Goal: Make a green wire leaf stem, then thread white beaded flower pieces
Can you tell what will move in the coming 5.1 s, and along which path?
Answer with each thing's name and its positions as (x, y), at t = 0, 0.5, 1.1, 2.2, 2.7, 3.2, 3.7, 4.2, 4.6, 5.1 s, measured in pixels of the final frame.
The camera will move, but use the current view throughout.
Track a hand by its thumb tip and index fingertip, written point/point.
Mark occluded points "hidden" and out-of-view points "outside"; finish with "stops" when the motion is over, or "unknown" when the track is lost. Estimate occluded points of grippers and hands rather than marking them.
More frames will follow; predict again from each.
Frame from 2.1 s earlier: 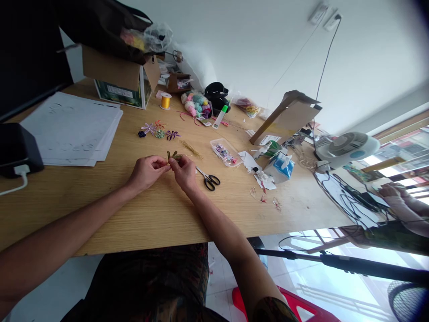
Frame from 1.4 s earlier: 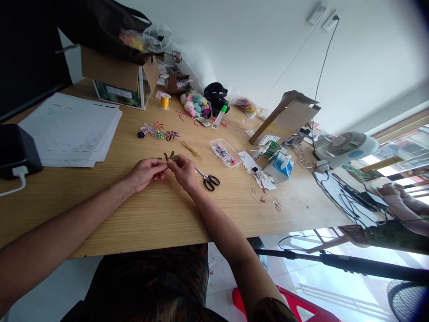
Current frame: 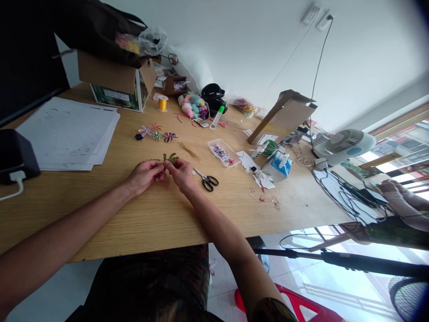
small green wire leaf: hidden (156, 160) (161, 160) (165, 163) (166, 163) hidden hidden hidden hidden hidden
left hand: (169, 166)/(167, 168) (154, 162)/(154, 165) (159, 164)/(161, 168) (171, 169)/(166, 165) (171, 170)/(165, 164) (168, 167)/(164, 165) (170, 169)/(164, 165) (166, 171)/(168, 167) (165, 167)/(165, 172) (166, 168)/(165, 172)

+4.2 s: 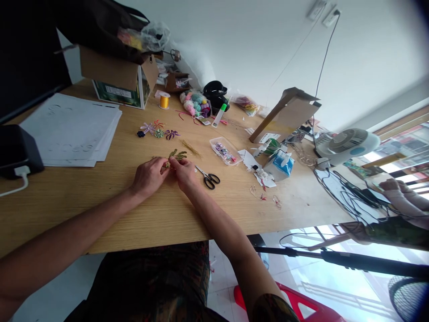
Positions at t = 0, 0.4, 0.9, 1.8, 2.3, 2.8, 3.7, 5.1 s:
green wire leaf stem: (176, 156) (177, 156) (177, 156) (178, 156) (177, 157) (178, 156) (176, 156) (158, 146)
left hand: (168, 168)/(170, 164) (167, 164)/(167, 169) (168, 165)/(167, 169) (170, 166)/(167, 164) (167, 164)/(167, 168) (171, 165)/(169, 164) (171, 164)/(169, 162) (159, 153)/(155, 155)

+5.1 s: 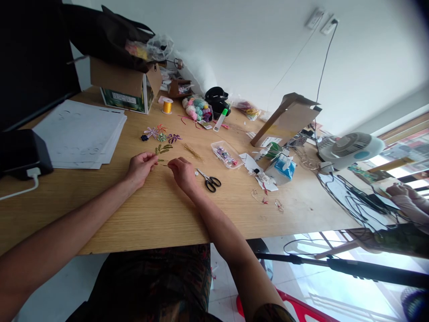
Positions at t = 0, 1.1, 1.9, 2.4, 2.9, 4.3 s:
green wire leaf stem: (162, 149) (175, 157) (181, 157) (177, 160) stops
left hand: (162, 157)/(158, 158) (171, 163)/(168, 166) (170, 167)/(172, 163) outside outside outside
right hand: (170, 165)/(166, 168) (167, 161)/(171, 167) (170, 158)/(177, 166) (170, 161)/(176, 168) stops

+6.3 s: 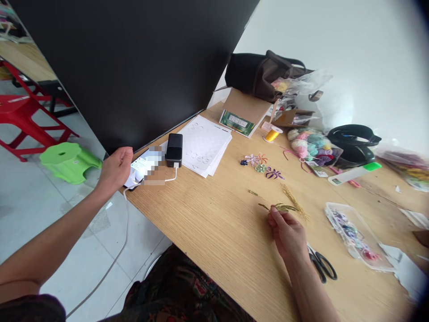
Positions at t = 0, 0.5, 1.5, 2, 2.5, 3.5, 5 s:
green wire leaf stem: (280, 207) (281, 209) (288, 209) (286, 209) (284, 208) (290, 210) (287, 211)
left hand: (130, 150)/(132, 150) (215, 215)/(227, 212) (289, 212)/(291, 206) (274, 209)/(276, 203) (273, 206)/(276, 201) (269, 200)/(272, 197) (280, 205)/(271, 205)

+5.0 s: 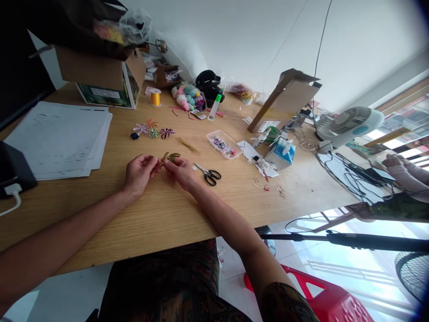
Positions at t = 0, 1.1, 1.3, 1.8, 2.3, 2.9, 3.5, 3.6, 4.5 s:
green wire leaf stem: (170, 158) (159, 152) (164, 155) (168, 157) (167, 158) (168, 158) (167, 159) (168, 159) (172, 157)
left hand: (161, 158)/(156, 161) (162, 160)/(158, 163) (166, 164)/(163, 164) (165, 163)/(164, 164) (166, 164)/(166, 165) (168, 164)/(166, 166) (170, 167)/(167, 170) (170, 168)/(167, 170) (167, 166)/(165, 165)
right hand: (161, 159)/(163, 165) (168, 165)/(171, 160) (164, 158)/(167, 162) (164, 159)/(167, 164) (164, 160)/(167, 167) (164, 161)/(166, 164) (162, 163)/(165, 166) (162, 163)/(165, 167) (164, 157)/(169, 164)

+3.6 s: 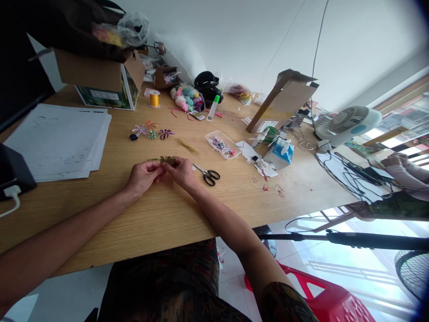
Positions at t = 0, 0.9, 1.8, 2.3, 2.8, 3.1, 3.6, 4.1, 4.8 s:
green wire leaf stem: (167, 160) (171, 158) (171, 159) (160, 151) (157, 148) (156, 148) (160, 153) (161, 153) (166, 155)
left hand: (169, 168)/(166, 171) (166, 166)/(164, 166) (168, 166)/(167, 168) (160, 160)/(158, 161) (157, 157)/(154, 159) (157, 158)/(155, 157) (159, 161)/(158, 161) (161, 162)/(160, 162) (164, 160)/(160, 166)
right hand: (161, 164)/(164, 168) (163, 158)/(167, 164) (162, 158)/(168, 166) (167, 156)/(166, 151) (169, 160)/(167, 159) (161, 155)/(164, 158) (161, 159)/(163, 160) (159, 159)/(163, 158) (160, 156)/(167, 166)

